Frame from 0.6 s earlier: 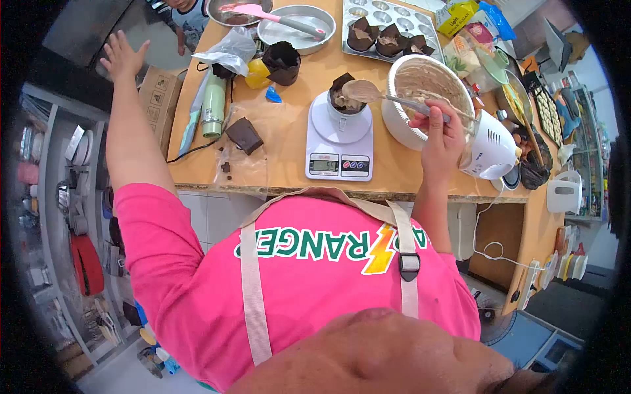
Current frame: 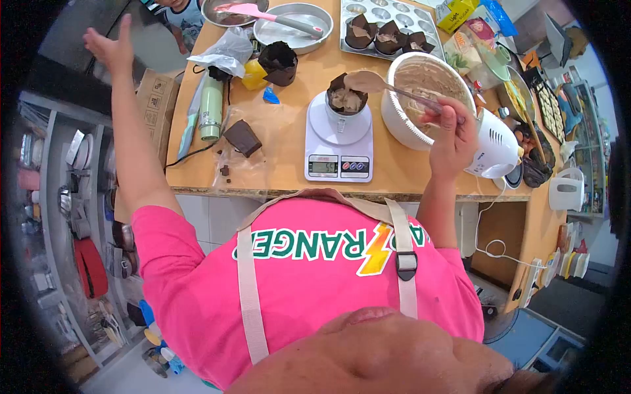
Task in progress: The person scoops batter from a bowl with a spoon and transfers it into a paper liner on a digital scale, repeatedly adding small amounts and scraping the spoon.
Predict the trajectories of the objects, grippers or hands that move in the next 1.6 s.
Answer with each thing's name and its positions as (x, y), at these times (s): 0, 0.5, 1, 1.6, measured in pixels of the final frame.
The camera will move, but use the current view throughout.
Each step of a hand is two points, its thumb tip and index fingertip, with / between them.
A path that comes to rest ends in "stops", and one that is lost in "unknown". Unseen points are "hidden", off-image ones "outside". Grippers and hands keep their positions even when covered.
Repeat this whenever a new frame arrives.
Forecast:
batter-coated spoon with gray handle: (399, 92) (407, 88) (461, 123) (432, 98)
left hand: (133, 13)/(92, 25) (125, 8)/(84, 17) (113, 120)/(87, 131) (324, 107)/(332, 88)
right hand: (438, 102)/(433, 96) (452, 98)/(444, 91) (502, 141)/(494, 130) (432, 92)/(435, 81)

